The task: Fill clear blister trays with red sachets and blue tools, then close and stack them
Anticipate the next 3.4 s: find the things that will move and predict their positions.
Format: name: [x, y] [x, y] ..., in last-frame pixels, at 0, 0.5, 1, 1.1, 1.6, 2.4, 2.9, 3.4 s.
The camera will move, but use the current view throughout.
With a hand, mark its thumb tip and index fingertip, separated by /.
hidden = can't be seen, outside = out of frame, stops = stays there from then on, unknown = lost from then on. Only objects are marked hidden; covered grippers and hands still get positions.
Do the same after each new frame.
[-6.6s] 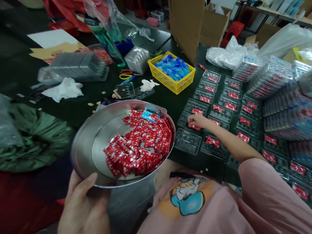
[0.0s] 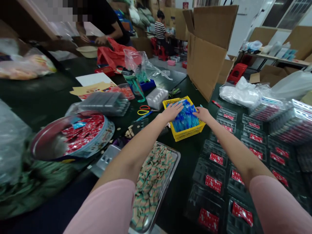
bunch of blue pens: hidden hidden [179, 109] [179, 107] [166, 89] [182, 98] stops
small bunch of blue pens: hidden hidden [191, 109] [195, 105] [226, 95] [223, 105] stops
left hand: [175, 116]/[184, 108] [178, 116]/[181, 115] [179, 114]/[182, 114] [181, 112]/[182, 111] [180, 96]/[174, 91] [190, 103]/[184, 95] unknown
right hand: [193, 113]/[194, 110] [185, 117]/[189, 105] [189, 114]/[191, 106] [191, 112]/[194, 106] [220, 96]/[223, 95] [226, 109]/[225, 105] stops

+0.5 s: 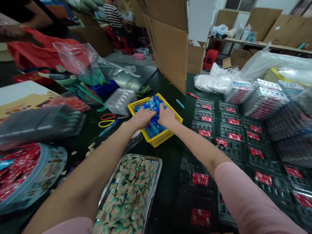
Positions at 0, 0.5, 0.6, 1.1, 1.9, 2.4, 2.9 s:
bunch of blue pens: hidden [148, 112] [148, 110] [116, 94] [142, 100] stops
small bunch of blue pens: hidden [163, 109] [167, 104] [197, 87] [198, 96] stops
left hand: [150, 120]/[155, 117] [150, 118]/[154, 117] [151, 115]/[152, 114] [140, 99]/[130, 93] [155, 105]/[144, 96] unknown
right hand: [158, 120]/[161, 105] [161, 115]/[163, 106] [163, 113]/[165, 105] [191, 89]/[194, 87] [202, 100]/[201, 97] stops

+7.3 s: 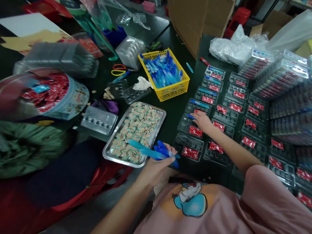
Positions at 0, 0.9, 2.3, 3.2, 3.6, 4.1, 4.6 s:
bunch of blue pens: [157, 153] [191, 174] [202, 138] [209, 121] [222, 129] [197, 118] [218, 118]
blue pen: hidden hidden [224, 142] [213, 156] [217, 158] stops
blue pen: hidden hidden hidden hidden [227, 136] [216, 134] [220, 135]
left hand: [176, 158]/[169, 151] [199, 183]/[199, 173] [215, 144]/[206, 140] [220, 126]/[213, 123] [232, 134]/[225, 132] [205, 118]/[203, 114] [228, 121]/[225, 116]
right hand: [193, 120]/[190, 115] [188, 148]/[186, 147] [222, 148]/[218, 140] [217, 160]/[214, 157] [227, 141]/[225, 135] [223, 137]/[219, 135] [230, 122]/[228, 117]

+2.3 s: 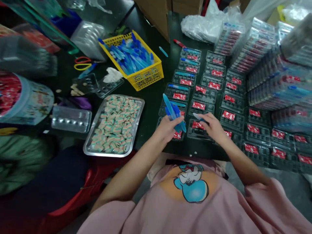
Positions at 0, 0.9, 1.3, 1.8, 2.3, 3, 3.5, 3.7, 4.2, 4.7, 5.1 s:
bunch of blue pens: [175, 114] [181, 98] [196, 105] [171, 99] [192, 96] [192, 91] [195, 83] [200, 83] [200, 73] hidden hidden
blue pen: [201, 118] [196, 134] [199, 135] stops
blue pen: hidden hidden [203, 111] [197, 115] stops
blue pen: hidden hidden hidden hidden [206, 92] [200, 97] stops
blue pen: hidden hidden hidden hidden hidden hidden hidden [201, 80] [208, 76] [208, 77] [209, 79]
left hand: [186, 118]/[181, 117] [191, 101]/[186, 101] [205, 108]/[200, 107] [179, 98]/[177, 94] [202, 97]/[199, 93] [198, 89]/[196, 89] [203, 83]/[200, 86] [208, 85]/[204, 88] [204, 69]/[203, 66] [215, 63]/[218, 61] [216, 65]/[217, 66]
right hand: [200, 123]/[195, 117] [200, 137]/[197, 135] [204, 117]/[202, 111] [204, 116]/[201, 115] [206, 99]/[204, 95] [204, 93]/[201, 92] [200, 88]/[198, 89] [202, 83]/[199, 86] [215, 75]/[213, 75] [215, 77]/[212, 75] [223, 77]/[219, 76]

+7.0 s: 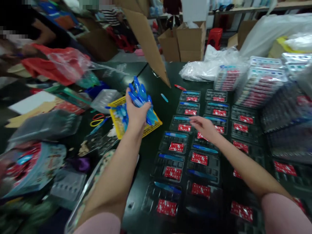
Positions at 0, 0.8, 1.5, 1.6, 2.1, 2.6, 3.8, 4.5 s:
second bunch of blue pens: [141, 99] [191, 107] [198, 109] [202, 112] [209, 118] [211, 123] [214, 163] [222, 188]
blue pen: hidden hidden hidden hidden [215, 107] [239, 106] [248, 109] [248, 109]
blue pen: hidden hidden hidden hidden hidden hidden [242, 132] [250, 138]
left hand: [152, 104]/[132, 89] [198, 106]/[188, 97] [204, 109]/[196, 102] [208, 111]/[201, 105] [217, 116]/[210, 112] [219, 121]/[212, 118] [223, 157]/[217, 154] [234, 180]/[225, 175]
right hand: [193, 124]/[190, 120] [218, 91]/[217, 89] [209, 98]/[205, 97] [207, 102]/[203, 101] [210, 111]/[209, 111] [241, 108]/[238, 105] [247, 135]/[244, 133] [240, 179]/[237, 173]

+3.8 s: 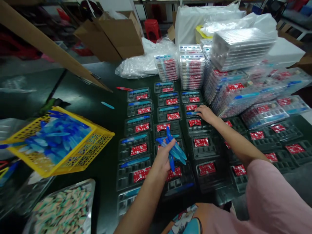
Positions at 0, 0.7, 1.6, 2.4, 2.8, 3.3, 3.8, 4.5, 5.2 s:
second bunch of blue pens: [172, 148] [182, 163] [188, 182] outside [189, 214] [198, 193] [220, 178] [229, 172] [233, 183]
blue pen: hidden [191, 143] [197, 133] [202, 131] stops
blue pen: hidden hidden hidden [208, 207] [212, 148] [205, 155] [210, 153] stops
blue pen: hidden hidden hidden hidden hidden hidden hidden [233, 167] [248, 147]
left hand: [176, 139]/[173, 139] [187, 152]/[183, 153] [187, 166]/[187, 165] [214, 233]/[206, 202] [196, 205]/[192, 191] [202, 181]/[200, 174] [225, 168]/[221, 161] [237, 165]/[230, 156] [230, 174]/[233, 172]
right hand: [197, 114]/[195, 114] [194, 149]/[192, 146] [200, 136]/[197, 134] [210, 205]/[207, 197] [214, 153]/[208, 150] [208, 163]/[206, 161] [244, 139]/[239, 135] [234, 175]/[231, 169] [253, 148]/[246, 145]

